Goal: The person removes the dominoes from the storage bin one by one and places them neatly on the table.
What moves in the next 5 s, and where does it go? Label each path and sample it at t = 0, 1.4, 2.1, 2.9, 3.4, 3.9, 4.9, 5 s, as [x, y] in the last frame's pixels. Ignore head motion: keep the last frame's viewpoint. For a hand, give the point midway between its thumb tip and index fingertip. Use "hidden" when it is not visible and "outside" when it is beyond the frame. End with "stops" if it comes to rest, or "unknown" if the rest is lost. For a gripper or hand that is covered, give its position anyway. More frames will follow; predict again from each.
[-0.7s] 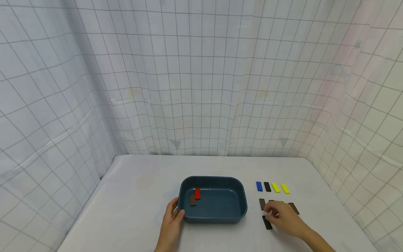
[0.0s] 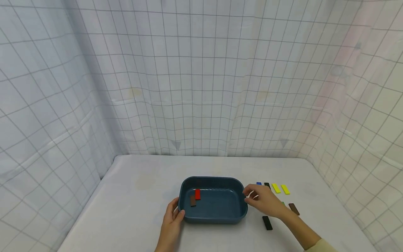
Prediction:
red domino: [198, 195] [198, 195] [199, 195] [206, 189] [221, 191] [237, 193] [259, 203] [262, 205]
right hand: [237, 197] [193, 189] [192, 193] [197, 188] [214, 188] [229, 190] [251, 200] [254, 202]

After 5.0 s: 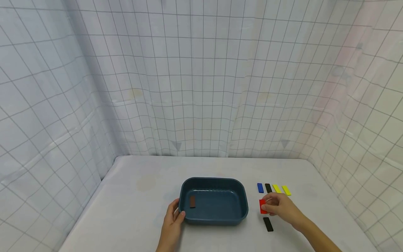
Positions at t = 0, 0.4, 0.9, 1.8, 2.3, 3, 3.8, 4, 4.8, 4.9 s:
red domino: [263, 206] [274, 215] [280, 223] stops
right hand: [254, 203] [264, 212] [270, 220] [263, 209] [246, 199] [217, 193] [189, 197] [186, 201] [190, 198] [190, 197]

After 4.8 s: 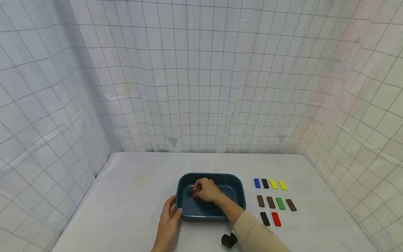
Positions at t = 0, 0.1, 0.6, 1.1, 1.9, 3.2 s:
brown domino: [191, 193] [192, 191] [199, 185] [218, 181] [258, 197] [289, 220]
right hand: [187, 194] [187, 193] [195, 188] [212, 184] [252, 198] [283, 223]

